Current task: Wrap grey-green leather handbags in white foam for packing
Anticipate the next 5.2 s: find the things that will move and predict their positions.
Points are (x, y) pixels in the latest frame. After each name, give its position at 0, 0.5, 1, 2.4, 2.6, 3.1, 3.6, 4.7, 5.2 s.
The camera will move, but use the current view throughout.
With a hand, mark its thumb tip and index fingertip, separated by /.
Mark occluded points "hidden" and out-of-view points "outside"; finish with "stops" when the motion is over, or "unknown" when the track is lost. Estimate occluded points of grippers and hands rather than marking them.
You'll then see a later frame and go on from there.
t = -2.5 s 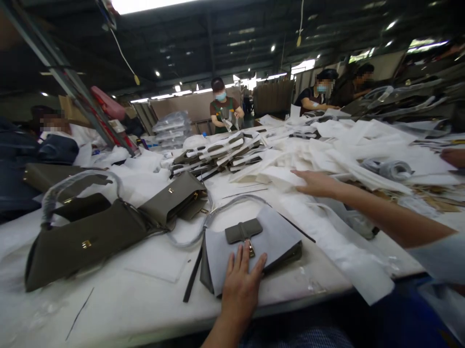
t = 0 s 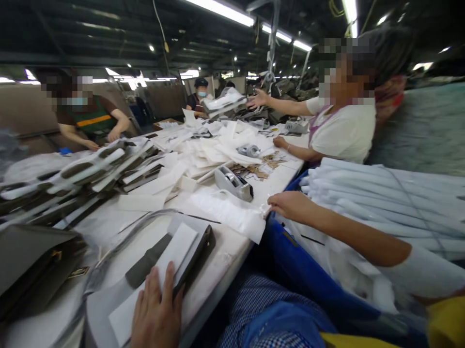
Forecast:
grey-green leather handbag: (153, 276) (160, 268) (157, 268) (158, 273) stops
rectangular white foam pad: (156, 278) (166, 267) (165, 266) (160, 268) (160, 267) (162, 268) (156, 274) (158, 267) (162, 267)
long narrow white foam strip: hidden (356, 211) (279, 251) (181, 272) (181, 273) (184, 274) (177, 282) (184, 274) (185, 280)
left hand: (178, 290)/(171, 265) (177, 288)/(169, 265) (176, 288)/(170, 266) (168, 290)/(166, 266) (180, 302)/(167, 269) (174, 296)/(171, 268) (165, 303)/(174, 270) (187, 282)/(182, 255) (184, 274)/(183, 253)
right hand: (271, 208)/(271, 208) (341, 207)/(360, 216) (268, 219)/(258, 227) (181, 307)/(175, 329) (180, 295)/(181, 305) (212, 250)/(200, 256) (202, 247)/(180, 253) (202, 248)/(185, 251) (218, 237)/(213, 237)

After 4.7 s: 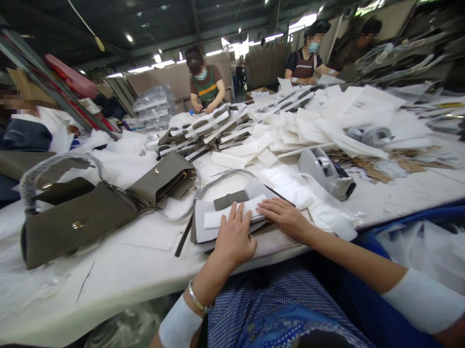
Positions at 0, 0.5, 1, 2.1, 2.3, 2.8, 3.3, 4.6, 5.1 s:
grey-green leather handbag: (232, 213) (233, 215) (230, 214) (224, 210) (225, 210) (225, 212) (223, 210) (230, 209) (228, 210)
rectangular white foam pad: (235, 211) (236, 212) (233, 212) (222, 211) (222, 210) (221, 211) (219, 209) (226, 210) (226, 208)
long narrow white foam strip: (251, 226) (250, 231) (248, 228) (246, 218) (246, 218) (245, 218) (243, 216) (245, 223) (244, 221)
long wide white foam sheet: (312, 198) (312, 198) (312, 198) (302, 193) (308, 194) (307, 201) (302, 197) (306, 201) (306, 201)
left hand: (252, 234)/(253, 212) (250, 227)/(254, 211) (246, 227)/(250, 211) (231, 227)/(238, 209) (231, 227)/(238, 209) (232, 227)/(238, 209) (229, 227)/(234, 207) (233, 227)/(244, 212) (234, 228)/(243, 208)
right hand: (269, 216)/(256, 210) (292, 216)/(286, 213) (270, 217)/(271, 219) (288, 203)/(287, 186) (296, 201)/(295, 197) (323, 212)/(311, 206) (296, 208)/(292, 208) (265, 199)/(263, 197) (287, 197)/(281, 193)

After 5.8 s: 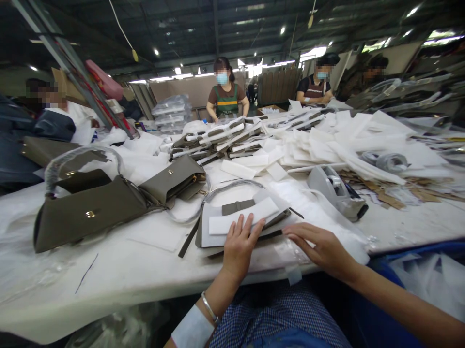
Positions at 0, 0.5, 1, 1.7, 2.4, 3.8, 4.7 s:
grey-green leather handbag: (242, 218) (251, 228) (249, 225) (242, 219) (244, 220) stops
rectangular white foam pad: (243, 217) (255, 228) (252, 224) (243, 218) stops
long narrow white foam strip: (258, 235) (274, 247) (272, 243) (259, 235) (259, 240) (263, 239) (265, 238)
piece of clear tape: hidden (258, 180) (251, 176) (269, 213) (275, 227) (276, 226) (280, 226)
left hand: (252, 236)/(264, 222) (270, 248)/(280, 235) (262, 246)/(273, 232) (252, 237)/(264, 223) (267, 242)/(273, 220) (268, 240)/(274, 221) (274, 234)/(272, 219)
right hand: (292, 239)/(283, 235) (252, 200)/(259, 197) (248, 188)/(252, 188) (279, 220)/(267, 219) (287, 234)/(275, 236) (287, 229)/(279, 229) (300, 264)/(287, 248)

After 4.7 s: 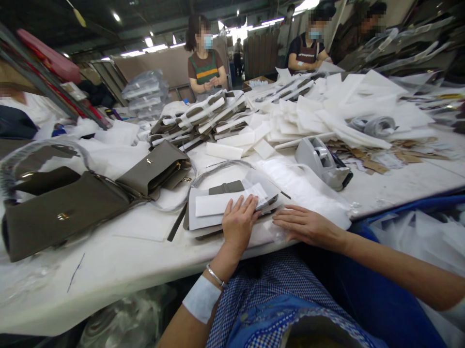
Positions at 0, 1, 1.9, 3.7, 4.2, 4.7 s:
long narrow white foam strip: (251, 217) (251, 214) (243, 218) (230, 224) stops
piece of clear tape: (278, 232) (274, 240) (257, 202) (261, 209) stops
strip of clear tape: hidden hidden hidden (335, 154) (342, 190) (348, 196)
right hand: (285, 236)/(272, 223) (282, 240)/(268, 242) (253, 193)/(252, 195) (341, 144)/(338, 151) (344, 184)/(343, 189) (366, 198)/(351, 197)

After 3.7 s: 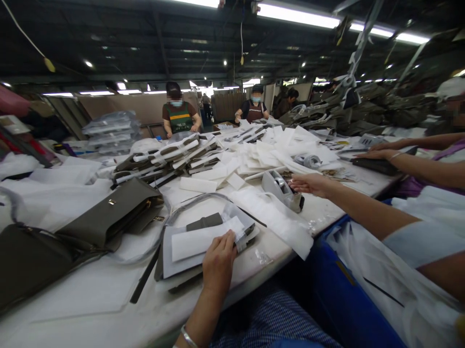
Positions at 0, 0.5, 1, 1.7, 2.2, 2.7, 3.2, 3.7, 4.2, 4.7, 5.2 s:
long narrow white foam strip: (211, 264) (212, 263) (211, 263) (213, 262) (212, 262) (212, 263) (212, 262) (212, 262) (214, 262) (211, 264) (214, 251)
strip of clear tape: (289, 184) (301, 213) (306, 217) (232, 229) (233, 231) (234, 227) (233, 225) (225, 210) (231, 222) hidden hidden
left hand: (232, 247)/(234, 232) (232, 246)/(235, 231) (232, 247)/(236, 232) (235, 243)/(234, 234) (234, 243)/(234, 233) (233, 246)/(237, 233) (236, 245)/(237, 235) (235, 244)/(237, 236) (235, 245)/(237, 234) (231, 253)/(234, 238) (193, 267)/(198, 249)
right hand: (291, 176)/(291, 181) (301, 207)/(302, 211) (317, 217)/(308, 218) (240, 229)/(242, 227) (235, 227)/(233, 229) (233, 227)/(232, 227) (229, 227)/(226, 218) (221, 213)/(221, 209) (223, 222)/(214, 211) (235, 251)/(223, 234) (240, 252)/(231, 244)

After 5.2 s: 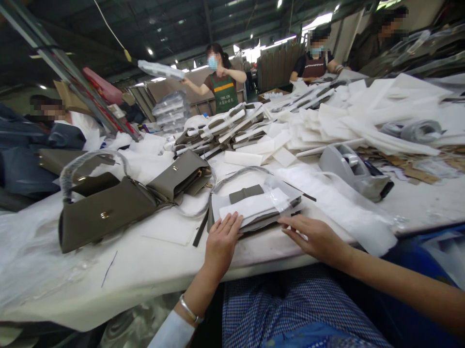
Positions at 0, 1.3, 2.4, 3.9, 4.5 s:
grey-green leather handbag: (252, 206) (244, 194) (248, 191) (274, 217) (274, 213)
rectangular white foam pad: (248, 207) (243, 192) (246, 188) (278, 216) (277, 211)
long narrow white foam strip: (258, 220) (256, 206) (262, 197) (288, 238) (287, 234)
left hand: (237, 230)/(242, 216) (230, 226)/(228, 209) (240, 220)/(238, 204) (271, 246)/(279, 235) (271, 245)/(279, 232)
right hand: (286, 228)/(276, 218) (306, 188)/(302, 190) (265, 237)/(257, 236) (232, 185)/(233, 181) (260, 222)/(253, 223)

